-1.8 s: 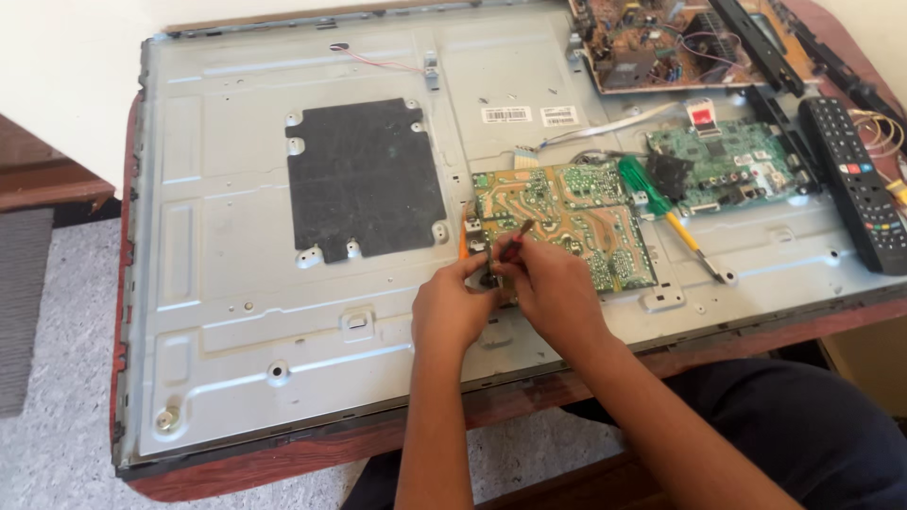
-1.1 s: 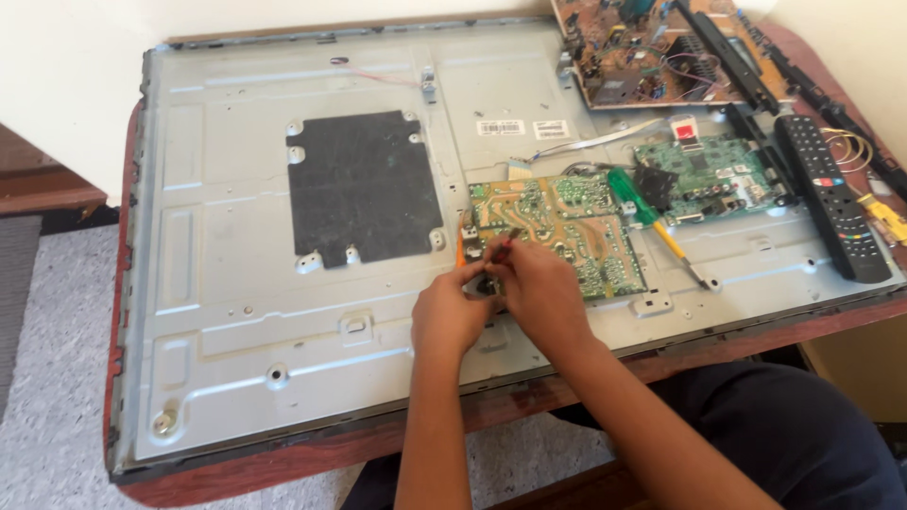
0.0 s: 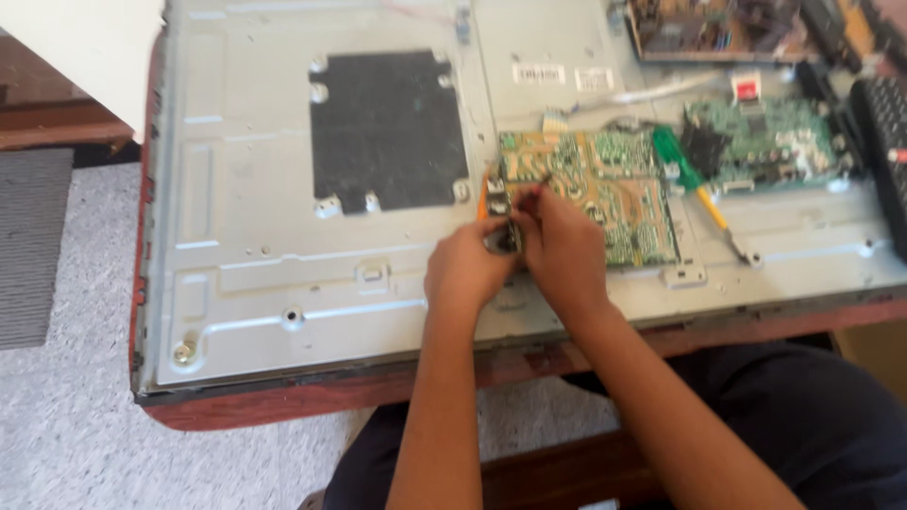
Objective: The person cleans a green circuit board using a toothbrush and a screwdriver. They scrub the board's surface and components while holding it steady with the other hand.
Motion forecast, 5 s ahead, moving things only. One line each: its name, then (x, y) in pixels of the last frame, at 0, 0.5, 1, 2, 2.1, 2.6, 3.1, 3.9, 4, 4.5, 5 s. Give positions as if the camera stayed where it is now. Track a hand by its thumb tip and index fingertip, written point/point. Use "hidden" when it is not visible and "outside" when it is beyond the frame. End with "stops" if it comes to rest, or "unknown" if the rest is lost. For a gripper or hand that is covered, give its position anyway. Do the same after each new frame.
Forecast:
orange toothbrush: (482, 203) (482, 203) (482, 203) (482, 203) (482, 203) (482, 203) (482, 203) (482, 203) (482, 203) (482, 203) (463, 204)
red and black screwdriver: (530, 203) (542, 190) (524, 190) (525, 193) (524, 184) (522, 209) (512, 206) (510, 219) (505, 211) (509, 223) (618, 180)
left hand: (527, 253)/(506, 223) (527, 256)/(507, 223) (523, 251)/(507, 224) (529, 256)/(505, 228) (528, 256)/(505, 230) (521, 260)/(505, 238) (512, 259)/(507, 237) (512, 263)/(503, 235) (511, 263)/(506, 237) (510, 261)/(506, 239) (498, 246)/(477, 210)
right hand: (519, 212)/(524, 203) (526, 211)/(529, 197) (520, 204)/(519, 197) (530, 202)/(521, 197) (526, 194)/(523, 188) (517, 216)/(516, 210) (515, 217)/(511, 213) (513, 221)/(509, 220) (515, 221)/(506, 217) (514, 217)/(507, 219) (568, 216)/(576, 204)

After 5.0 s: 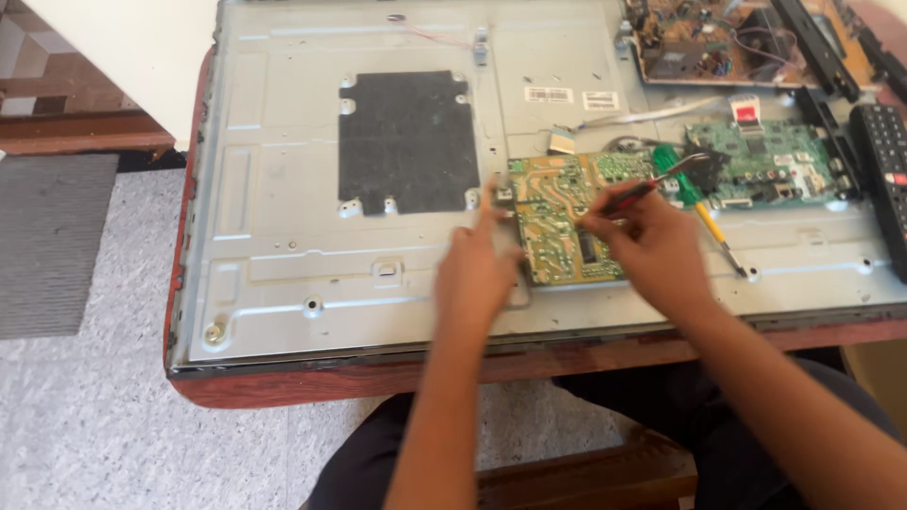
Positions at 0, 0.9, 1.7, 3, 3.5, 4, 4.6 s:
orange toothbrush: (485, 213) (426, 232) (463, 211) (483, 208) stops
red and black screwdriver: (633, 193) (623, 183) (554, 246) (526, 224) (516, 219) (511, 224) (523, 227)
left hand: (517, 253)/(498, 219) (426, 256)/(427, 235) (475, 254)/(477, 239) (516, 282)/(495, 202) stops
right hand: (585, 226)/(593, 215) (581, 216)/(592, 199) (536, 251)/(526, 240) (514, 239)/(514, 231) stops

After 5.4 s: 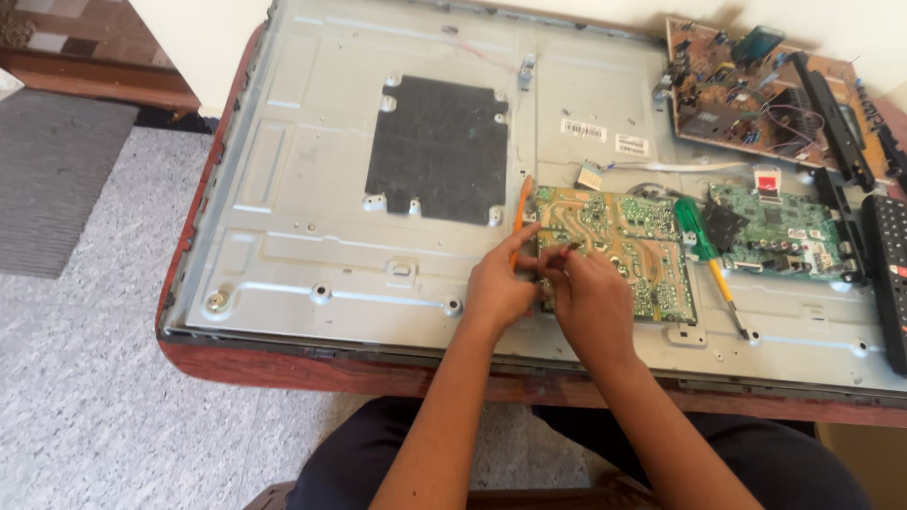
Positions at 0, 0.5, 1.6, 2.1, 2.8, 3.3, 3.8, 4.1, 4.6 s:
orange toothbrush: (517, 224) (522, 225) (530, 265) (502, 282) (517, 225) (539, 238) (531, 230) stops
red and black screwdriver: (558, 256) (559, 241) (698, 241) (677, 230) (605, 252) (561, 264) (554, 269) (559, 272) (548, 275)
left hand: (543, 298)/(534, 223) (548, 300)/(537, 225) (506, 272)/(516, 263) (475, 280)/(485, 278) (507, 245)/(495, 263) (533, 257)/(528, 264) (531, 256)/(519, 263) stops
right hand: (548, 265)/(550, 258) (552, 251)/(555, 246) (640, 256)/(649, 248) (629, 247)/(638, 238) (571, 270)/(575, 261) (547, 278)/(547, 271) (539, 285)/(537, 280) stops

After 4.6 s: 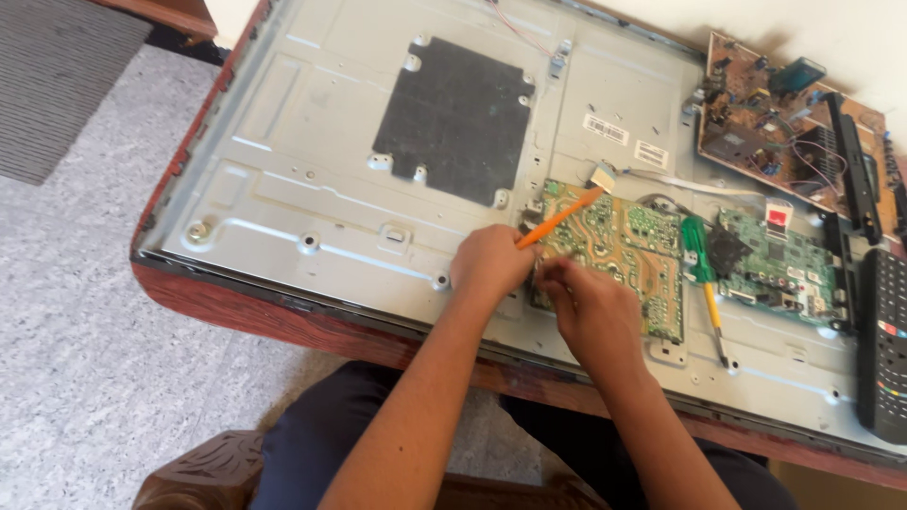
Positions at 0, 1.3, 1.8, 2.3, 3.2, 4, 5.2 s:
orange toothbrush: (548, 224) (549, 228) (549, 227) (553, 230) (487, 290) (482, 290) (510, 225)
red and black screwdriver: (557, 273) (561, 273) (558, 263) (558, 287) (724, 229) (674, 237) (562, 243)
left hand: (541, 253)/(525, 256) (542, 253)/(529, 256) (545, 256)/(529, 267) (543, 255)/(528, 257) (463, 274)/(460, 287) (468, 276)/(444, 299) (519, 294)/(500, 269)
right hand: (548, 285)/(548, 282) (548, 282)/(550, 279) (548, 283)/(551, 285) (548, 285)/(543, 282) (667, 245)/(675, 232) (624, 249)/(639, 240) (543, 253)/(548, 246)

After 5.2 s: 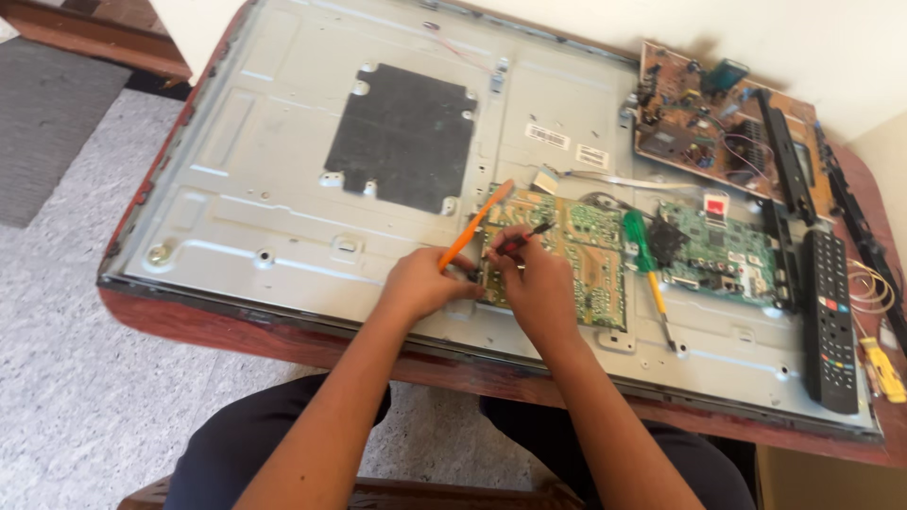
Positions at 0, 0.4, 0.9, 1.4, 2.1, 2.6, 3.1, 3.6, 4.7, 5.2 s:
orange toothbrush: (469, 231) (476, 234) (479, 237) (480, 236) (483, 237) (481, 235) (486, 237) (486, 239) (489, 242) (471, 293)
red and black screwdriver: (514, 244) (498, 245) (500, 246) (503, 239) (500, 243) (501, 245) (499, 232) (501, 244) (509, 243) (648, 215)
left hand: (480, 296)/(464, 274) (483, 299)/(475, 266) (483, 299)/(478, 267) (484, 296)/(479, 263) (483, 292)/(478, 262) (487, 291)/(479, 261) (487, 295)/(480, 265) (487, 295)/(480, 266) (490, 299)/(483, 267) (443, 286)/(440, 290)
right hand: (497, 255)/(501, 248) (488, 260)/(488, 253) (485, 259)/(486, 251) (491, 257)/(492, 248) (491, 255)/(495, 247) (489, 257)/(493, 250) (493, 245)/(496, 238) (491, 254)/(497, 247) (500, 260)/(500, 252) (599, 234)/(618, 221)

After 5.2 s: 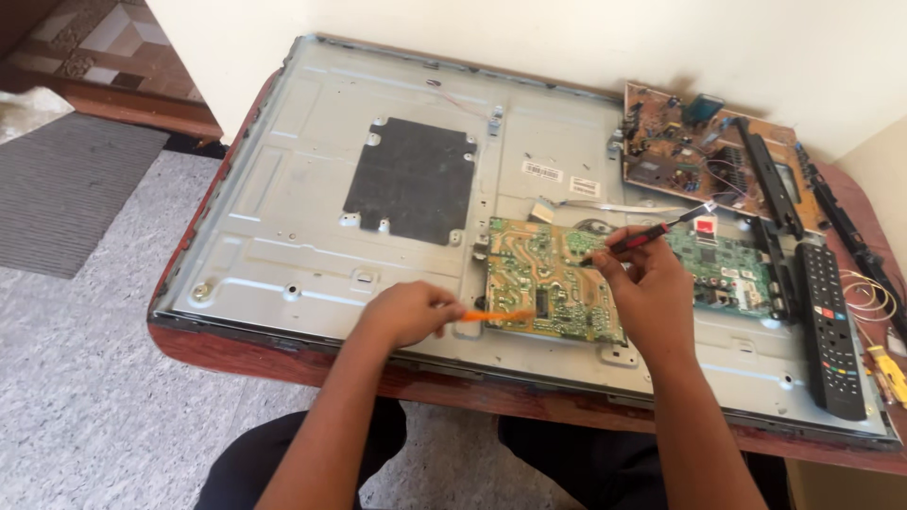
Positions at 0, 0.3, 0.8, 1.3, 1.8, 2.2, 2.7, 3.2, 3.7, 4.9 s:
orange toothbrush: (485, 316) (456, 300) (428, 269) (467, 307) (481, 262) (497, 262) stops
red and black screwdriver: (641, 238) (635, 240) (621, 241) (590, 243) (528, 253) (521, 252) (524, 246) (515, 248) (511, 247) (508, 252)
left hand: (459, 310)/(456, 314) (428, 296)/(439, 303) (395, 276)/(405, 281) (441, 302)/(440, 312) (498, 314)/(472, 284) (503, 319)/(489, 288) stops
right hand: (598, 257)/(614, 245) (596, 260)/(612, 248) (584, 264)/(597, 252) (558, 269)/(571, 255) (508, 268)/(512, 258) (504, 266)/(509, 255) (503, 266)/(513, 255) (504, 264)/(510, 254) (500, 260)/(508, 251) (496, 263)/(500, 260)

